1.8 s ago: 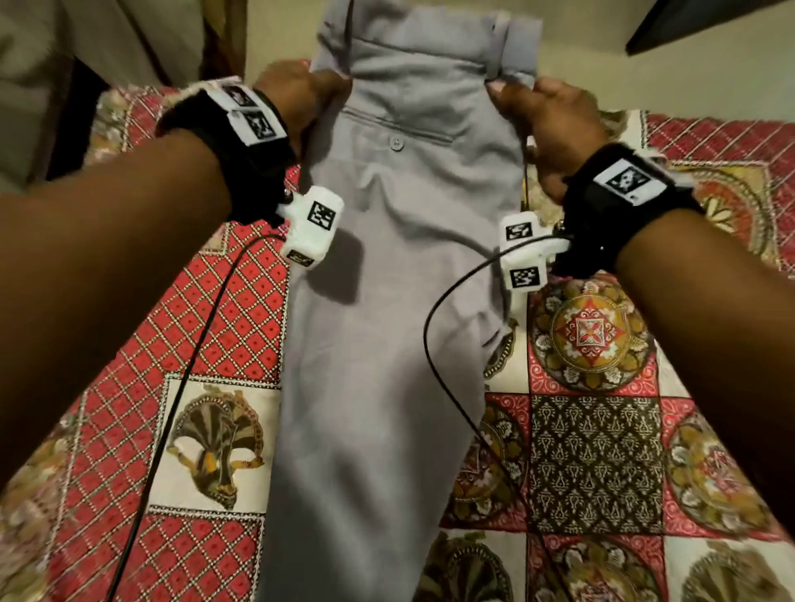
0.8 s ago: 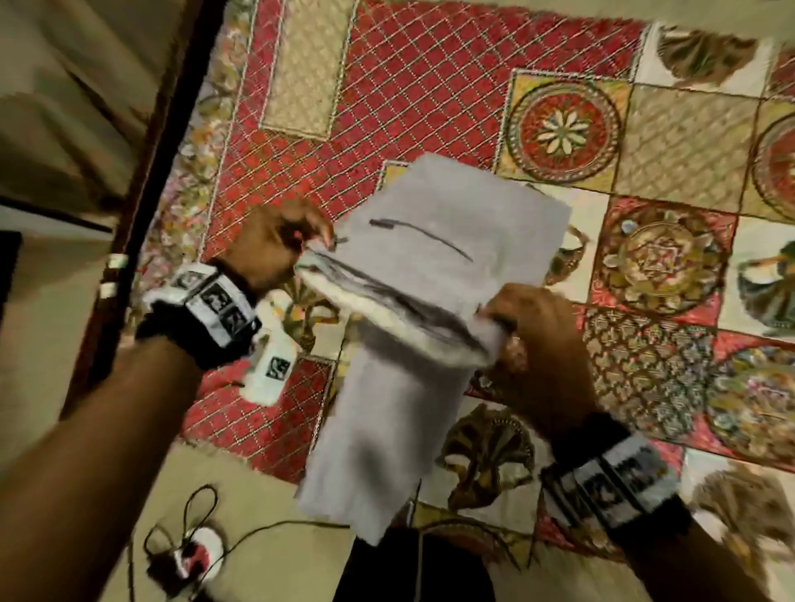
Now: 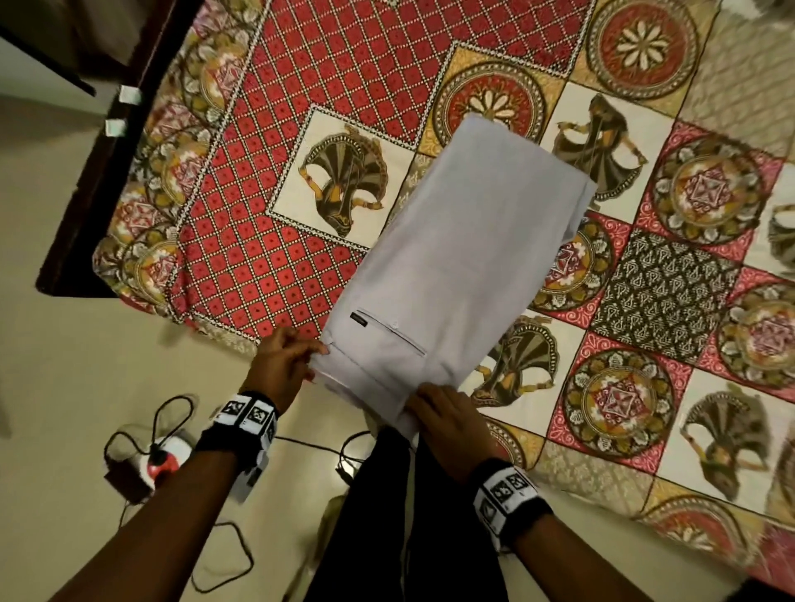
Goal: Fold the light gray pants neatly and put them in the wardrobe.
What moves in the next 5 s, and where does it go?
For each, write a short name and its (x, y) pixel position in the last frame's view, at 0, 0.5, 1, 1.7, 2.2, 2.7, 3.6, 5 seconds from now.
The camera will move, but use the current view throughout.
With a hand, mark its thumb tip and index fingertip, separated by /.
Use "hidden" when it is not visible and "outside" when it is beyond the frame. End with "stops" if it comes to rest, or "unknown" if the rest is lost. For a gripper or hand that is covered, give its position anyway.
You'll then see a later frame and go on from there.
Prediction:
light gray pants: (457, 271) (457, 255) (449, 262) (446, 259) (454, 257) (455, 266) (470, 220) (447, 264)
left hand: (299, 359)/(322, 353) (432, 336)/(400, 309) (435, 337)/(398, 308) (412, 311)/(373, 285) (427, 278)/(375, 254) (478, 143)/(491, 121) (395, 181)/(408, 178) (442, 233)/(440, 181)
right hand: (419, 422)/(409, 407) (441, 314)/(420, 285) (525, 232)/(529, 176) (451, 238)/(438, 186) (533, 132)/(547, 128) (554, 176)/(573, 180) (532, 248)/(543, 251) (454, 243)/(502, 212)

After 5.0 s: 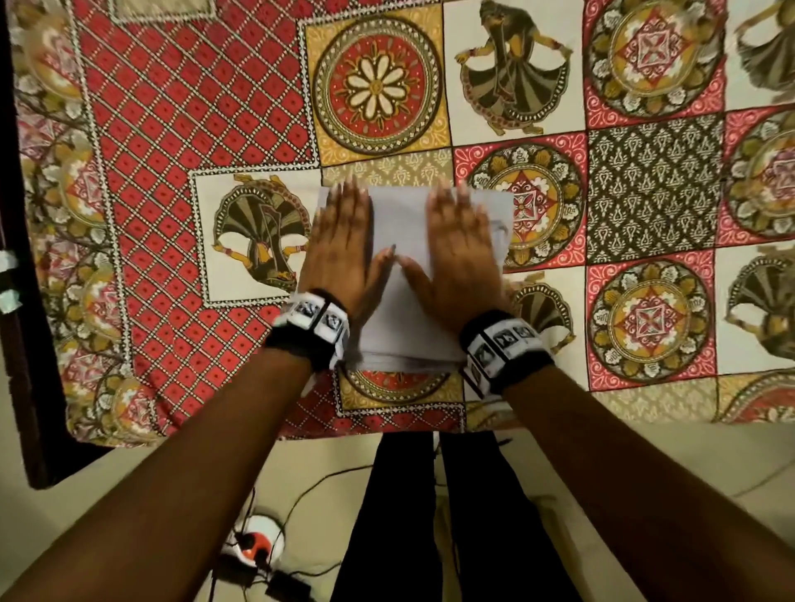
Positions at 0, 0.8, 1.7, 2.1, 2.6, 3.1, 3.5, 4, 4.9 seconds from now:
left hand: (387, 245)/(358, 192) (352, 265)/(343, 284) unknown
right hand: (405, 252)/(438, 194) (469, 241)/(473, 249) unknown

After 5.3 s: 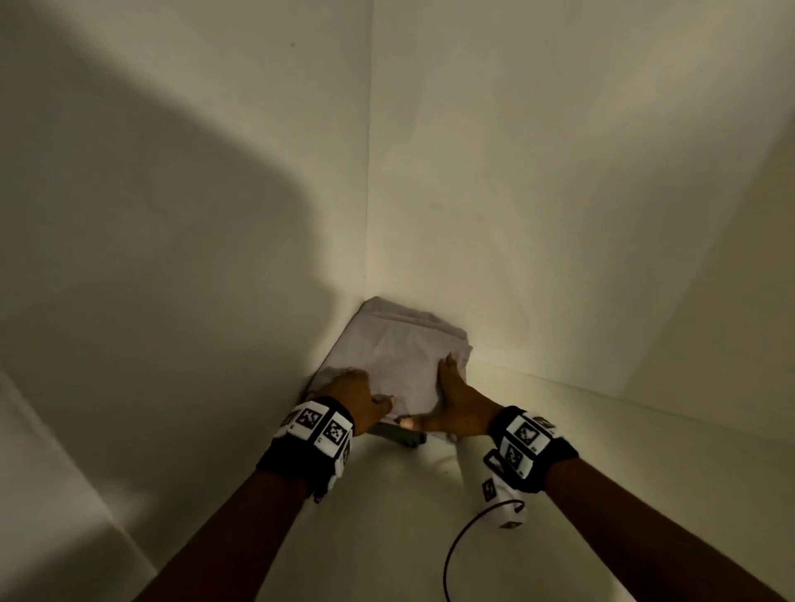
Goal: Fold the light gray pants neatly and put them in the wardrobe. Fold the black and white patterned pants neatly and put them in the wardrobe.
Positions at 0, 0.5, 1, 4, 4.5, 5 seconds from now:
light gray pants: (395, 357) (399, 371) outside hidden hidden hidden
left hand: (392, 398)/(361, 377) (372, 412)/(350, 377) unknown
right hand: (399, 422)/(435, 343) (460, 436)/(477, 398) unknown

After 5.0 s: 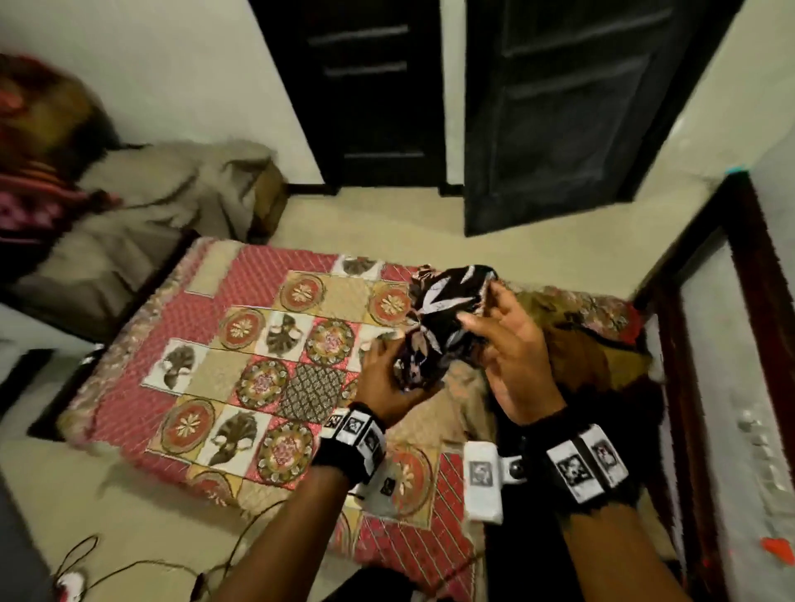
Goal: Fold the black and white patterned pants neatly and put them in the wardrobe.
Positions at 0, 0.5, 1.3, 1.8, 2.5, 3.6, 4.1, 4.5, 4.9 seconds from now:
black and white leaf-patterned pants: (441, 323) (170, 368) (44, 334) (17, 343) (94, 263) (182, 308) (279, 380) (282, 391) (280, 380)
left hand: (441, 381)/(416, 344) (112, 233)/(107, 209) (77, 343)/(86, 307) outside outside (123, 376)/(120, 377) (220, 487)/(223, 484) (213, 511)/(217, 510) (276, 450)/(279, 430)
right hand: (455, 318)/(466, 283) (232, 285)/(243, 275) outside (21, 215)/(28, 178) (106, 94)/(134, 97) (269, 363)/(245, 346) (329, 487)/(328, 472) (325, 537)/(324, 514) (345, 441)/(348, 442)

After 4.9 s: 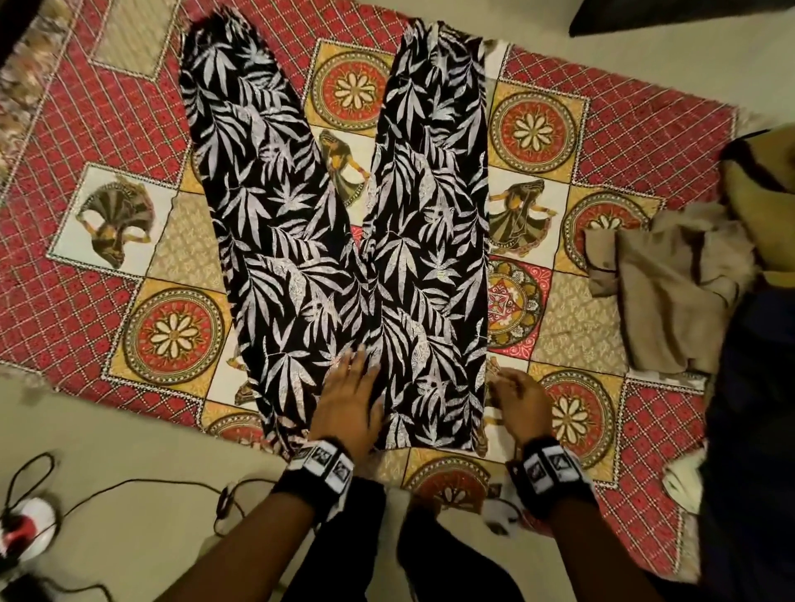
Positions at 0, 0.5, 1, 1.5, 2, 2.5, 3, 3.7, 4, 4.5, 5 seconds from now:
black and white leaf-patterned pants: (366, 267) (368, 271) (361, 261) (371, 272) (366, 244) (365, 249) (364, 248) (352, 293) (323, 327) (329, 297) (343, 269)
left hand: (383, 395)/(376, 356) (386, 386)/(361, 349) (399, 291)/(408, 251) (404, 229)/(395, 221) (397, 177)/(392, 142) (394, 185)/(393, 181) (376, 451)/(363, 423) (258, 493)/(301, 453) (200, 562)/(256, 502) (270, 492)/(273, 483) (348, 257)/(329, 257)
right hand: (494, 376)/(493, 375) (508, 387)/(508, 391) (485, 255)/(492, 269) (511, 216)/(516, 222) (503, 160)/(501, 172) (515, 164)/(508, 182) (476, 391)/(480, 392) (424, 475)/(443, 462) (386, 548)/(393, 518) (449, 415)/(446, 410) (440, 271)/(458, 286)

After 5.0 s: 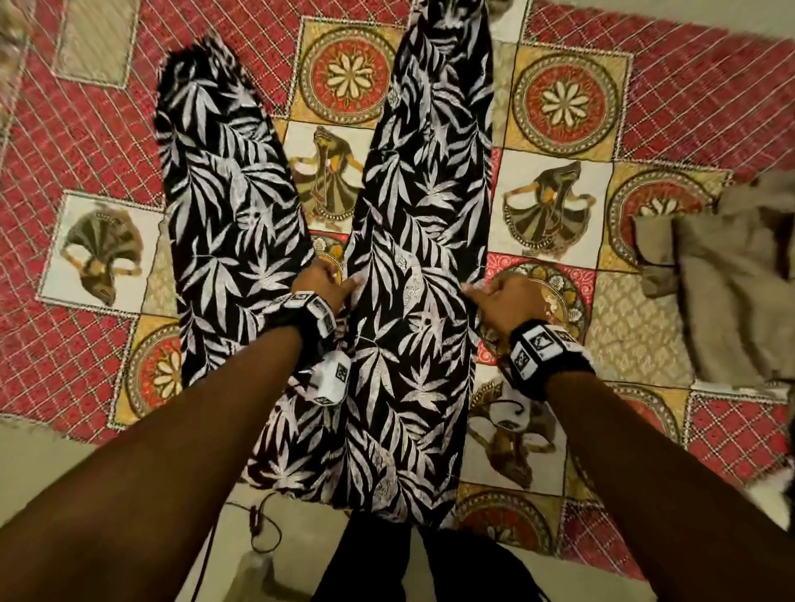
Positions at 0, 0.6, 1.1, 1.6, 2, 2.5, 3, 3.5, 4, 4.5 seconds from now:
black and white leaf-patterned pants: (354, 292) (356, 286) (368, 276) (373, 248) (369, 250) (370, 252) (362, 255) (358, 260) (351, 269) (343, 296)
left hand: (358, 276)/(337, 275) (356, 251)/(348, 248) (373, 126)/(372, 135) (416, 73)/(421, 62) (415, 69)/(398, 49) (405, 136)/(403, 60) (410, 205)/(410, 158) (376, 275)/(411, 227) (378, 324)/(356, 268) (374, 403)/(348, 351)
right hand: (465, 284)/(487, 300) (477, 242)/(485, 242) (510, 135)/(513, 138) (483, 50)/(492, 73) (506, 52)/(514, 74) (455, 132)/(492, 49) (431, 226)/(454, 171) (422, 289)/(429, 242) (429, 347)/(479, 282) (432, 421)/(484, 369)

